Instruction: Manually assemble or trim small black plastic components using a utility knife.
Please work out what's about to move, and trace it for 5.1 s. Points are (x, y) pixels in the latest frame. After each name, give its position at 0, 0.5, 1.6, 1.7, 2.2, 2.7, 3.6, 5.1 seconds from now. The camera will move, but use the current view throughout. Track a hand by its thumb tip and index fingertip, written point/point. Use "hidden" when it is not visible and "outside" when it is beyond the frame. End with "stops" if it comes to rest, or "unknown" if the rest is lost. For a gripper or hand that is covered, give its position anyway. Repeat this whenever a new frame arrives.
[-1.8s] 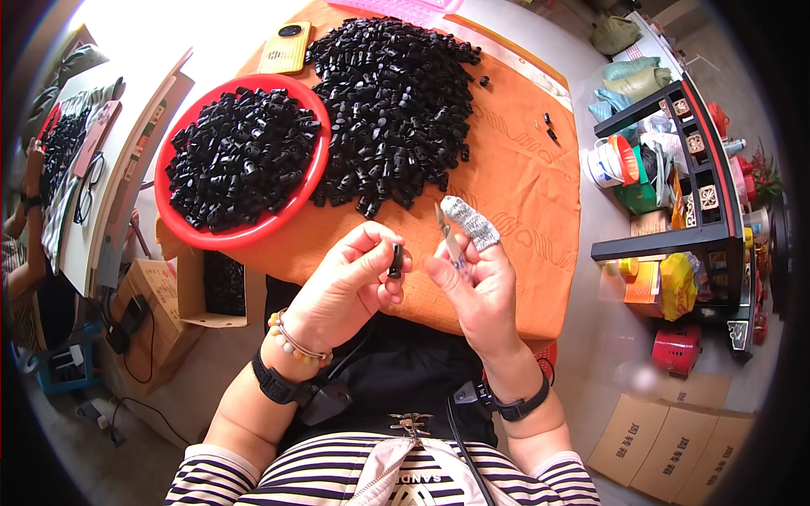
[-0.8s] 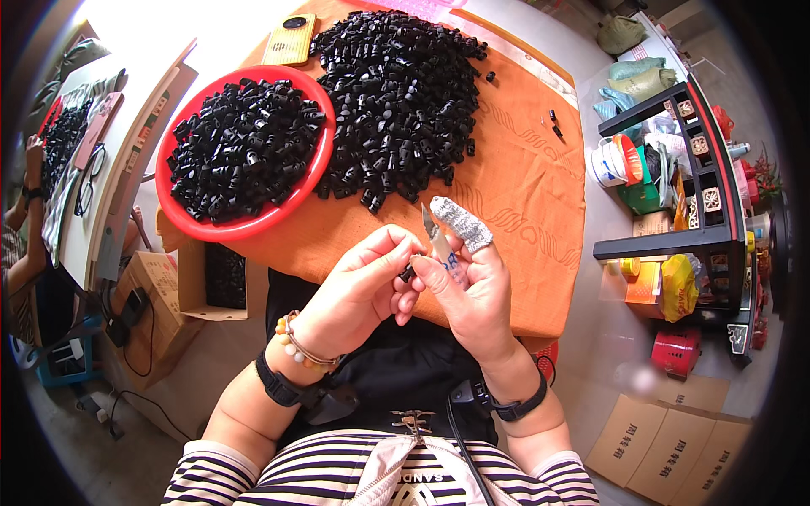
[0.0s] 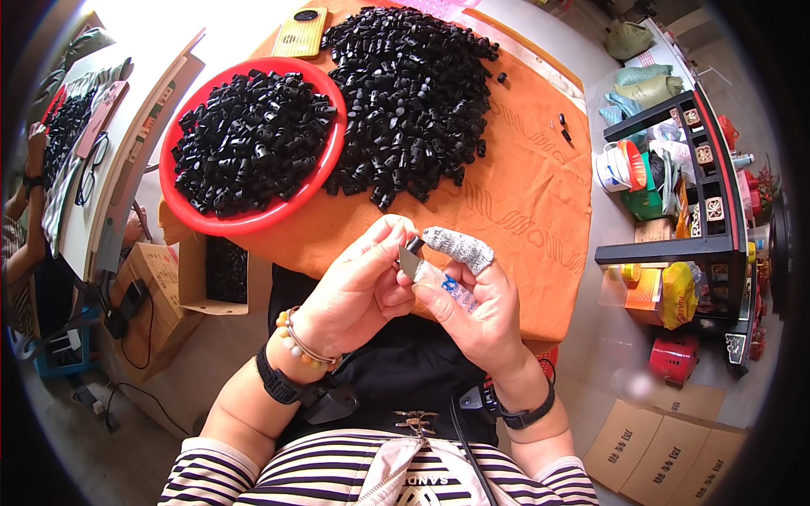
small black plastic part: (413, 248) (413, 248) (412, 256) (412, 257) (413, 257) (414, 257) (415, 255) (416, 264)
left hand: (398, 232)/(412, 236) (398, 230)/(408, 240) (395, 237)/(400, 244) (396, 238)/(401, 244) (397, 240)/(408, 247) (398, 240)/(403, 243) (398, 241)/(400, 244) (401, 246)/(404, 253)
right hand: (425, 285)/(434, 241) (424, 289)/(433, 244) (424, 298)/(432, 250) (426, 300)/(431, 254) (421, 308)/(432, 255) (421, 306)/(435, 252) (424, 300)/(433, 251) (426, 310)/(434, 258)

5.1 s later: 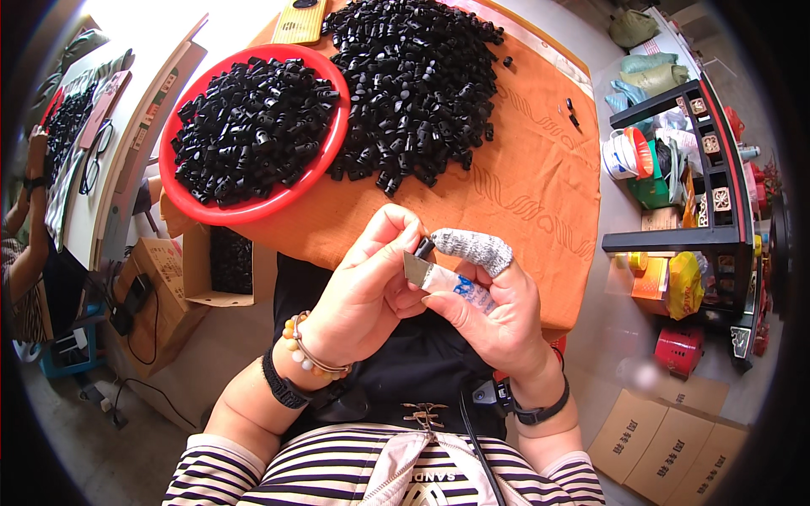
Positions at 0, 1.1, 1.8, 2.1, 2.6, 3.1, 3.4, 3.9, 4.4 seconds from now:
utility knife with taped handle: (443, 280) (443, 223) (480, 202) (460, 185) (445, 180) (434, 194) (427, 200) (428, 226) (437, 229)
small black plastic part: (424, 248) (418, 267) (218, 159) hidden hidden hidden hidden hidden hidden
small black plastic part: hidden hidden hidden hidden (421, 185) (413, 197) (409, 199) (406, 223) (386, 218)
left hand: (408, 229)/(412, 236) (416, 228)/(421, 234) (208, 173)/(212, 153) (220, 171)/(225, 139) (340, 198)/(354, 185) (378, 216)/(386, 219) (379, 215)/(387, 212) (388, 221)/(407, 217) (386, 220)/(409, 214)
right hand: (435, 296)/(443, 241) (423, 242)/(442, 181) (464, 214)/(463, 186) (442, 199)/(465, 153) (436, 196)/(455, 148) (424, 202)/(444, 158) (422, 210)/(441, 161) (419, 240)/(439, 179) (422, 243)/(444, 183)

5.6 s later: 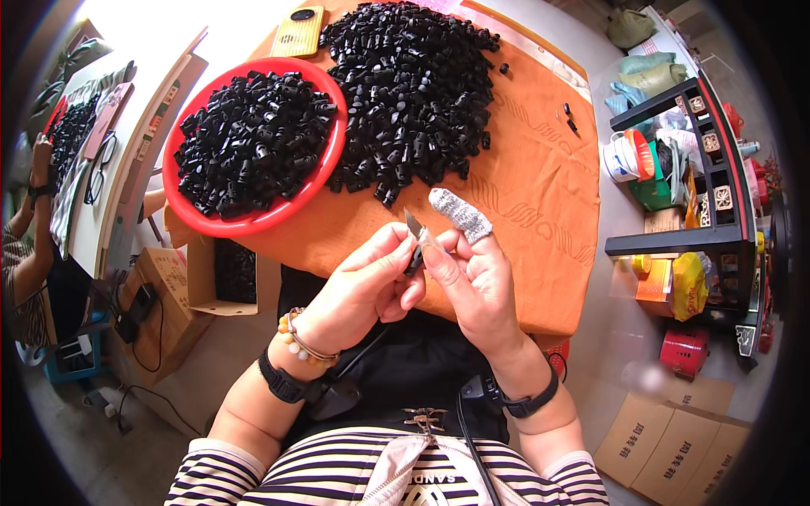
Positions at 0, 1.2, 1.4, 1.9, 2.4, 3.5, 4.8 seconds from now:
utility knife with taped handle: (425, 238) (423, 281) (425, 280) (424, 273) (434, 268) (456, 212) (409, 178)
small black plastic part: (414, 261) (406, 253) (407, 253) (408, 249) (398, 264) (287, 183) hidden
left hand: (405, 235)/(428, 245) (392, 244)/(417, 244) (394, 243)/(418, 246) (394, 239)/(413, 244) (398, 238)/(410, 249) (270, 177)/(287, 165) (361, 209)/(364, 233)
right hand: (432, 252)/(437, 200) (416, 286)/(420, 242) (417, 285)/(421, 241) (419, 279)/(424, 238) (422, 277)/(423, 241) (434, 226)/(451, 182) (398, 191)/(425, 140)

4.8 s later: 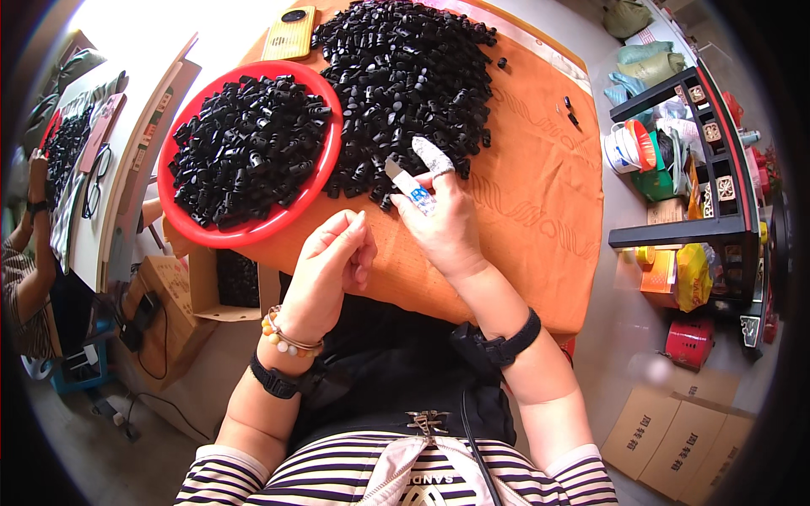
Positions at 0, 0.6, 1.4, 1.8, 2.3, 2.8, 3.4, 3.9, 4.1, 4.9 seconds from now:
utility knife with taped handle: (409, 185) (415, 220) (433, 241) (439, 226) (426, 277) (425, 279) stops
small black plastic part: (387, 202) (386, 238) (403, 263) (406, 251) (399, 246) (404, 251) stops
left hand: (360, 220)/(364, 245) (371, 218)/(395, 220) (389, 241)/(414, 249) (390, 238)/(424, 242) (376, 233)/(409, 235) (388, 250)/(405, 254) unknown
right hand: (399, 199)/(424, 145) (396, 237)/(417, 173) (414, 265)/(433, 201) (428, 243)/(439, 195) (424, 285)/(425, 238) (416, 288)/(419, 243) stops

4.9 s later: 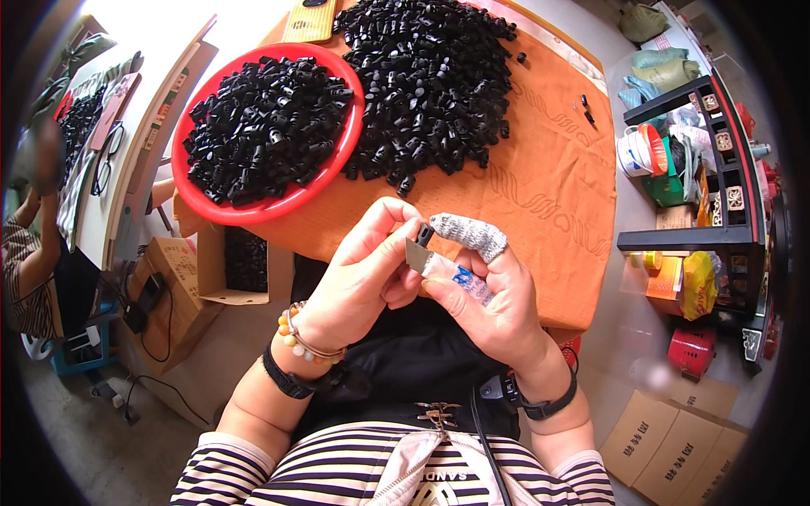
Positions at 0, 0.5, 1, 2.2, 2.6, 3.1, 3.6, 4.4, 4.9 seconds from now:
utility knife with taped handle: (443, 268) (443, 268) (458, 238) (423, 193) (419, 189) (433, 222) (437, 223) (428, 184) (446, 214)
small black plastic part: hidden hidden (406, 187) (399, 187) (404, 191) (407, 223) hidden hidden hidden
small black plastic part: hidden hidden hidden hidden hidden hidden hidden (414, 187) (419, 231)
right hand: (436, 277)/(443, 229) (439, 276)/(441, 229) (450, 254)/(455, 205) (418, 202)/(451, 143) (405, 201)/(437, 144) (417, 244)/(455, 161) (418, 242)/(428, 188) (415, 195)/(446, 143) (432, 234)/(458, 162)

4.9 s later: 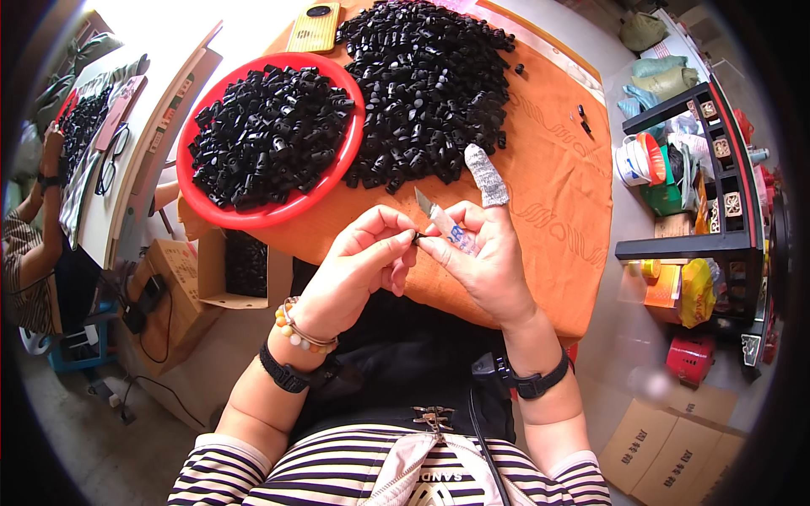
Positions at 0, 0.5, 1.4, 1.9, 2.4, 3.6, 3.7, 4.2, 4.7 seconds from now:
utility knife with taped handle: (443, 221) (451, 211) (432, 259) (445, 221) (441, 215) (433, 263) stops
small black plastic part: (416, 238) (422, 247) (409, 234) (421, 254) (420, 253) (413, 233) (413, 234) (411, 239) (409, 244)
right hand: (429, 240)/(455, 171) (432, 228)/(452, 170) (430, 271)/(430, 227) (434, 240)/(444, 189) (430, 229)/(440, 187) (426, 273)/(427, 225) (424, 272)/(428, 226) (425, 273)/(424, 236) (429, 275)/(426, 238)

